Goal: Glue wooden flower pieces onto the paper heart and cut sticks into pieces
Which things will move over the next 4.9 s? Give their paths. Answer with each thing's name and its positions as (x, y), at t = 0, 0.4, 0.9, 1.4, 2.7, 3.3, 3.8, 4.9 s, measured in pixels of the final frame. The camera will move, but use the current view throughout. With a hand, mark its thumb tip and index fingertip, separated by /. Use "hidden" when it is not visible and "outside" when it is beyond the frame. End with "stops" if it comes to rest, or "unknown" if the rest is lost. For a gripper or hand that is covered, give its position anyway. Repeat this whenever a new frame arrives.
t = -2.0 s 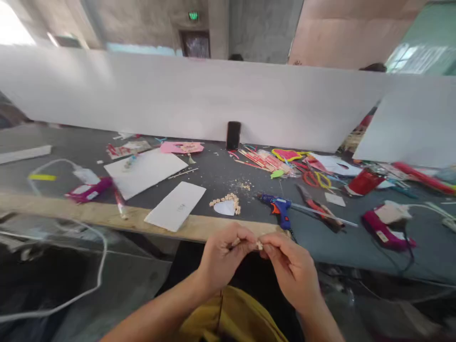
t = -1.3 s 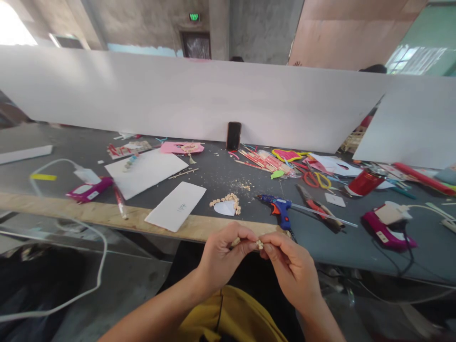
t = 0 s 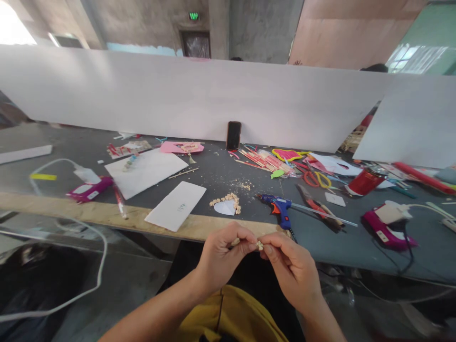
small wooden flower: (259, 245) (259, 245) (260, 244) (259, 244) (258, 240) (255, 221) (249, 207) (239, 203)
left hand: (254, 242)/(254, 245) (254, 242)/(254, 245) (257, 242)/(255, 245) (255, 243)/(256, 245) (253, 239)/(254, 238) (248, 216)/(253, 213) (215, 187)/(218, 182) (221, 186)/(225, 184)
right hand: (266, 247)/(257, 244) (265, 247)/(257, 245) (267, 246)/(256, 240) (265, 247)/(257, 244) (262, 245)/(257, 233) (258, 222)/(255, 221) (251, 206)/(249, 207) (244, 201)/(240, 202)

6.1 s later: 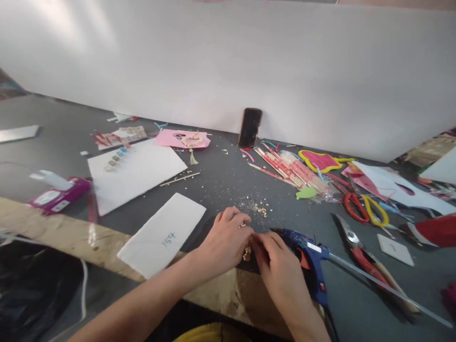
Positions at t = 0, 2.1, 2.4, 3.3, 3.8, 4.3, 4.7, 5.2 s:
blue hot glue gun: (308, 251) (308, 253) (310, 251) (324, 260) (324, 258) (324, 258) (317, 260) (316, 262)
tiny cut stick piece: hidden hidden hidden hidden hidden (266, 215) (266, 227) (264, 227)
left hand: (247, 235)/(251, 239) (251, 200)/(252, 203) (255, 198)/(261, 202) (265, 209)/(266, 215) (263, 201)/(268, 208) (267, 218)/(268, 215) (264, 227)/(264, 226) (263, 228)/(263, 225)
right hand: (259, 244)/(252, 239) (310, 289)/(320, 278) (312, 272)/(318, 266) (315, 277)/(313, 279) (314, 274)/(312, 277) (313, 275)/(303, 267) (312, 280)/(299, 274) (311, 277)/(300, 278)

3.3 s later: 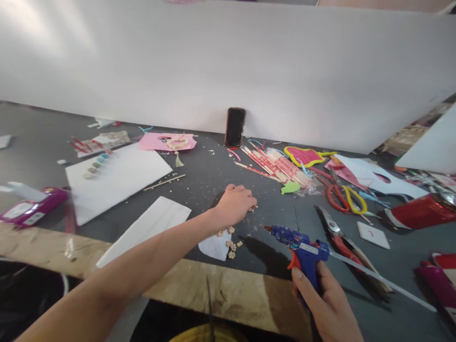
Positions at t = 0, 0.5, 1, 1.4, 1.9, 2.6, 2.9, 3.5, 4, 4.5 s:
blue hot glue gun: (304, 249) (304, 248) (302, 247) (294, 250) (293, 252) (294, 250) (295, 229) (288, 228) stops
small wooden flower: (239, 244) (239, 244) (239, 244) (239, 244) (239, 244) (239, 244) (239, 244) (237, 243) (249, 244) (255, 253)
tiny cut stick piece: hidden hidden (246, 210) (245, 222) (244, 223) (241, 221) (231, 226) (226, 237) (242, 251) (246, 254)
left hand: (250, 205)/(251, 211) (246, 198)/(252, 204) (248, 213)/(249, 210) (244, 222)/(244, 221) (243, 223)/(243, 220) (239, 222)/(240, 221) (230, 226)/(231, 226) (223, 235)/(225, 237) (241, 252)/(243, 254) (247, 253)/(248, 252)
right hand: (294, 267)/(295, 269) (294, 264)/(295, 267) (292, 264)/(284, 257) (289, 269)/(279, 265) (287, 267)/(279, 268) (291, 266)/(280, 263) (294, 234)/(295, 242) (243, 243)/(232, 239) (252, 250)/(248, 240) (255, 257)/(253, 252)

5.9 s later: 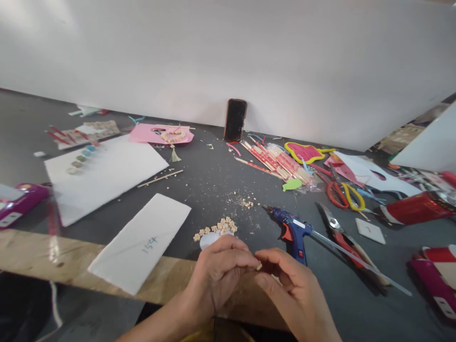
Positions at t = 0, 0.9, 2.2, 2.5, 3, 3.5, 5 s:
left hand: (252, 260)/(262, 269) (258, 265)/(255, 268) (260, 268)/(256, 275) (260, 268)/(257, 275) (261, 268)/(257, 274) (258, 267)/(254, 275) (258, 264)/(254, 276)
right hand: (257, 272)/(251, 258) (261, 273)/(257, 264) (262, 274)/(256, 267) (261, 275)/(255, 268) (261, 274)/(255, 267) (260, 277)/(255, 270) (260, 274)/(255, 265)

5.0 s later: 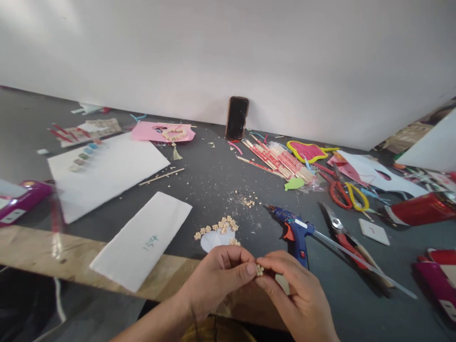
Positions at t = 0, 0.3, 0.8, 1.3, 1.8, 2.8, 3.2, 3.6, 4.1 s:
small wooden flower: (259, 270) (257, 270) (252, 268) (248, 269) (251, 262) (252, 270) (252, 270) (254, 248) (253, 247)
left hand: (260, 264)/(256, 276) (257, 264)/(254, 274) (253, 263)/(249, 267) (249, 263)/(245, 267) (249, 256)/(248, 266) (251, 268)/(249, 271) (251, 265)/(248, 274) (229, 227)/(231, 221) (234, 199)/(238, 196)
right hand: (261, 274)/(256, 265) (260, 275)/(255, 265) (256, 272)/(251, 265) (251, 273)/(247, 266) (254, 269)/(252, 257) (255, 278)/(251, 268) (255, 274)/(251, 267) (258, 254)/(254, 247) (259, 253)/(257, 243)

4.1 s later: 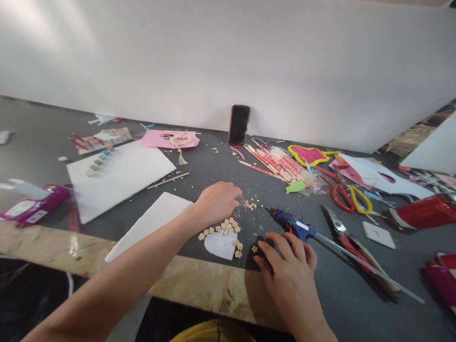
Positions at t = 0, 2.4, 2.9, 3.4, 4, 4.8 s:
blue hot glue gun: (296, 226) hidden hidden (312, 242) (296, 227) (296, 227)
tiny cut stick piece: hidden (249, 229) (250, 231) (244, 226) (234, 238) (233, 245)
left hand: (235, 201)/(239, 199) (248, 225)/(246, 230) (248, 228)/(247, 233) (244, 224)/(243, 230) (237, 233)/(236, 238) (235, 240)/(233, 244)

